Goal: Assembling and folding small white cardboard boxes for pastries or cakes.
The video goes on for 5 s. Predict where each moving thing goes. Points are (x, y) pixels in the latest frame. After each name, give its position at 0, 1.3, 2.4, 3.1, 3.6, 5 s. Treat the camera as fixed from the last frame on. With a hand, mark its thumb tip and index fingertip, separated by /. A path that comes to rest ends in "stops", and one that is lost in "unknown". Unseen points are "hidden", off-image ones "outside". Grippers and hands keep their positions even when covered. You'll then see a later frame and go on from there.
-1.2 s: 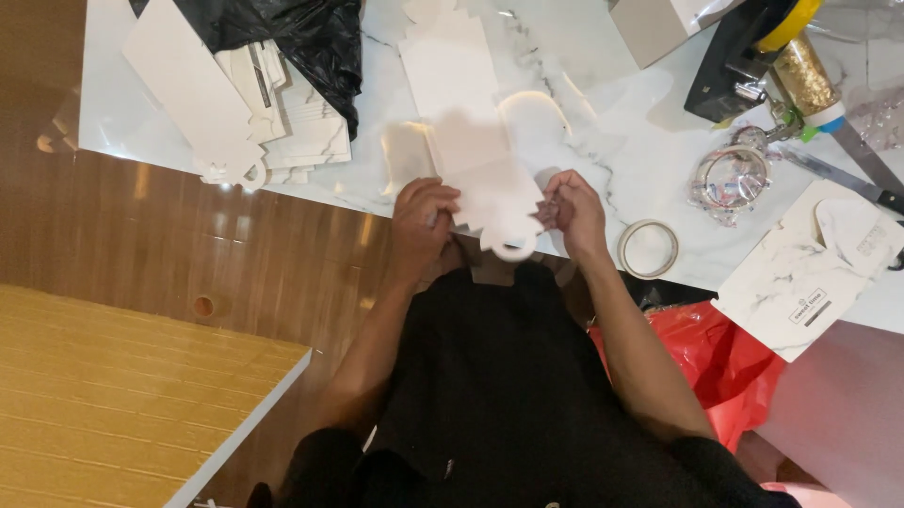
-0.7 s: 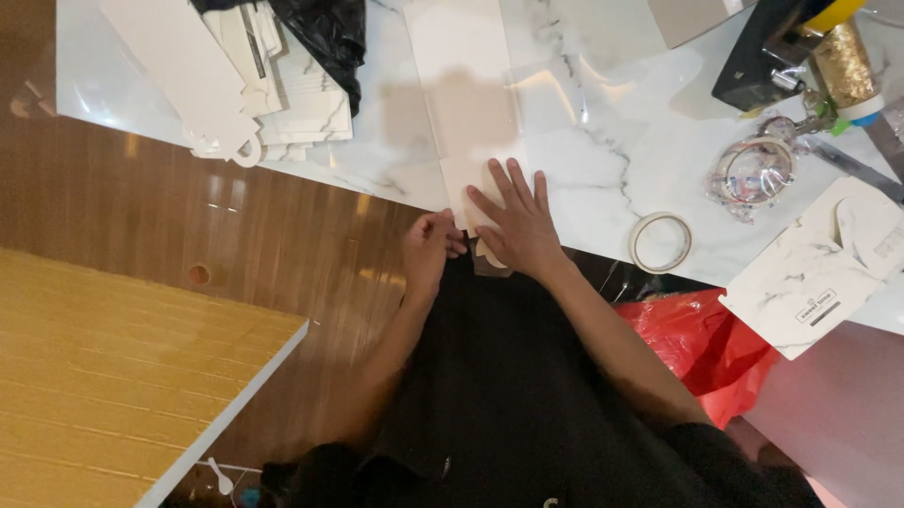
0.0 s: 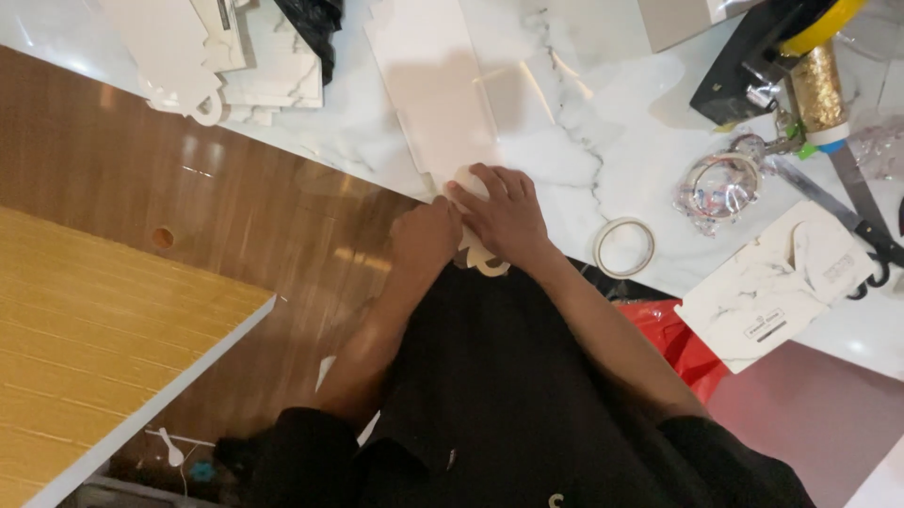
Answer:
white die-cut cardboard box blank: (439, 110) (444, 108) (441, 114) (433, 110) (429, 103) (440, 150)
left hand: (452, 212)/(442, 230) (488, 209)/(457, 164) (468, 246)/(485, 225) (472, 229)/(460, 209) (473, 197)/(459, 169) (436, 210)/(401, 191)
right hand: (459, 214)/(451, 188) (511, 178)/(522, 163) (549, 204)/(514, 199) (517, 212)/(513, 200) (503, 199)/(495, 177) (471, 238)/(434, 172)

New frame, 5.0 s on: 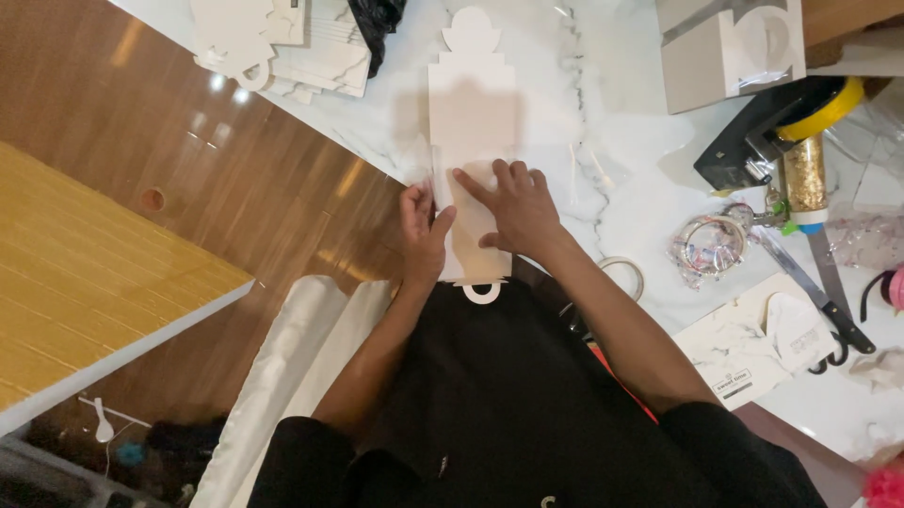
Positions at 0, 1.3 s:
left hand: (458, 208)/(427, 183) (465, 195)/(457, 169)
right hand: (481, 244)/(461, 172) (593, 196)/(601, 192)

